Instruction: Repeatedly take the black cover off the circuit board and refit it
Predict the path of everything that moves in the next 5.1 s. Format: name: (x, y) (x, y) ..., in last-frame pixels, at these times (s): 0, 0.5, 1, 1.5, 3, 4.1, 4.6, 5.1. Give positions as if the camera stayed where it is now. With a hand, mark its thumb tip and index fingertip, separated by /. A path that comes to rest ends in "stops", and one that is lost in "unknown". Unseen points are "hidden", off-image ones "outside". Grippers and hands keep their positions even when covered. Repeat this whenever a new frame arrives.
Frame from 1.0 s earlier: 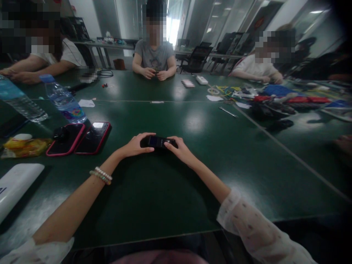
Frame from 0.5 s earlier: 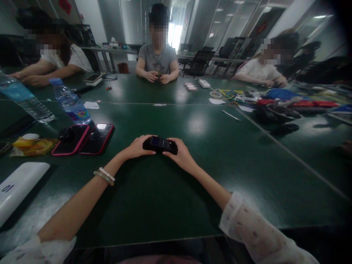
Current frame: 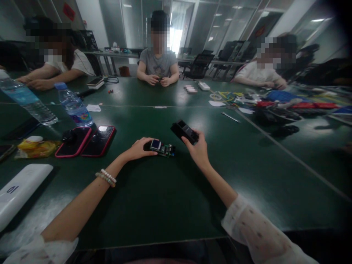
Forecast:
black plastic cover: (185, 132) (182, 138) (168, 141) (162, 149) (161, 149) (163, 147) (183, 134) (180, 137)
left hand: (157, 154)/(158, 141) (157, 155)/(158, 142) (157, 155)/(156, 143) (154, 142)/(158, 139) (156, 145)/(159, 139) (156, 156)/(156, 139) stops
right hand: (184, 137)/(192, 130) (181, 143)/(187, 133) (170, 150)/(172, 136) (165, 157)/(165, 144) (165, 152)/(165, 146) (164, 153)/(166, 142) (182, 137)/(189, 132) (179, 141)/(186, 130)

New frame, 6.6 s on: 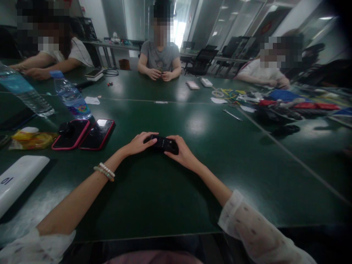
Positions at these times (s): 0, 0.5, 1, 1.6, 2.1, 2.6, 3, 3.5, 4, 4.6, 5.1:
black plastic cover: (163, 144) (163, 144) (164, 146) (164, 141) (167, 140) (185, 130) (183, 133) (182, 133) (180, 129) (166, 139) (162, 145)
left hand: (156, 139)/(158, 134) (158, 146)/(159, 136) (157, 141)/(160, 136) (159, 152)/(158, 133) (157, 148)/(156, 135) (157, 147)/(157, 136) (157, 147)/(157, 136) (156, 148)/(157, 136) (156, 147)/(157, 136) (159, 145)/(156, 134) (156, 140)/(159, 135)
right hand: (167, 152)/(166, 139) (168, 146)/(166, 139) (167, 147)/(166, 141) (170, 142)/(169, 140) (167, 147)/(170, 135) (184, 134)/(191, 127) (185, 133)/(193, 125) (181, 136)/(188, 127) (179, 136)/(186, 125) (168, 149)/(169, 136) (165, 153)/(164, 139)

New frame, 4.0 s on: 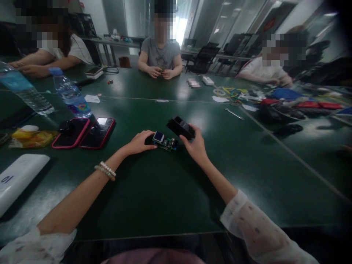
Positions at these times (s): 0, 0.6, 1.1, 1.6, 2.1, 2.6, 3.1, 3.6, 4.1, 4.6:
black plastic cover: (181, 128) (168, 138) (164, 144) (164, 143) (164, 145) (164, 145) (163, 142) (164, 140) (187, 128) (183, 132)
left hand: (157, 146)/(158, 135) (160, 144)/(157, 133) (158, 139)/(160, 134) (158, 141)/(160, 134) (157, 137)/(161, 136) (158, 137)/(161, 135) (159, 149)/(159, 132) stops
right hand: (181, 135)/(188, 124) (169, 148)/(170, 135) (166, 152)/(165, 138) (168, 147)/(167, 138) (168, 148)/(166, 140) (167, 148)/(166, 140) (168, 143)/(168, 138) (166, 147)/(168, 135) (186, 132)/(192, 126) (183, 135)/(191, 124)

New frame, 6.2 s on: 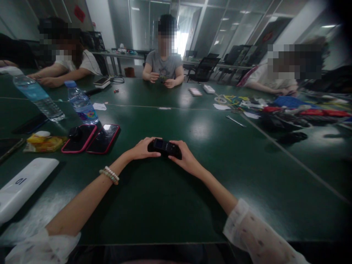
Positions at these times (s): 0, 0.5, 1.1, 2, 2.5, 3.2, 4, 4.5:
black plastic cover: (166, 148) (165, 151) (166, 151) (165, 147) (166, 147) (189, 134) (185, 139) (171, 143)
left hand: (161, 155)/(161, 139) (160, 145)/(162, 141) (161, 150)/(162, 140) (160, 155)/(161, 139) stops
right hand: (171, 156)/(169, 143) (170, 158)/(168, 146) (170, 153)/(168, 146) (171, 147)/(170, 144) (168, 156)/(170, 144) (188, 138)/(195, 133) (184, 144)/(190, 134) (173, 151)/(176, 138)

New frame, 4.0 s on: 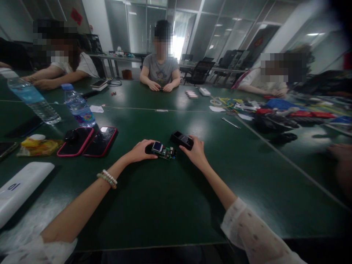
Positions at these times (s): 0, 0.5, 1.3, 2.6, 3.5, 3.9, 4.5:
black plastic cover: (182, 141) (168, 145) (164, 153) (164, 154) (164, 152) (164, 150) (164, 148)
left hand: (158, 157)/(159, 143) (157, 157)/(157, 144) (158, 149)/(160, 142) (158, 150)/(161, 144) (159, 152)/(161, 144) (159, 161)/(160, 142) (159, 156)/(159, 142)
right hand: (181, 146)/(187, 136) (170, 153)/(173, 140) (166, 162)/(166, 147) (168, 155)/(167, 149) (168, 154)/(167, 148) (168, 151)/(168, 147) (167, 152)/(169, 143)

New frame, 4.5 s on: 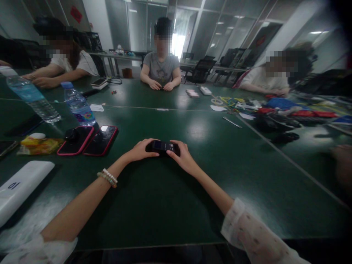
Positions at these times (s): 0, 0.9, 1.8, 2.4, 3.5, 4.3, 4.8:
black plastic cover: (164, 147) (164, 149) (184, 136) (165, 148) (165, 153) (165, 146) (169, 143)
left hand: (159, 155)/(160, 142) (159, 157)/(160, 141) (159, 155)/(160, 143) (160, 157)/(157, 139) (159, 147)/(161, 142) (159, 153)/(158, 140) (158, 153)/(157, 140)
right hand: (168, 151)/(170, 142) (167, 157)/(167, 143) (183, 141)/(190, 133) (167, 155)/(170, 142) (168, 153)/(166, 148) (171, 147)/(171, 142) (170, 149)/(174, 140)

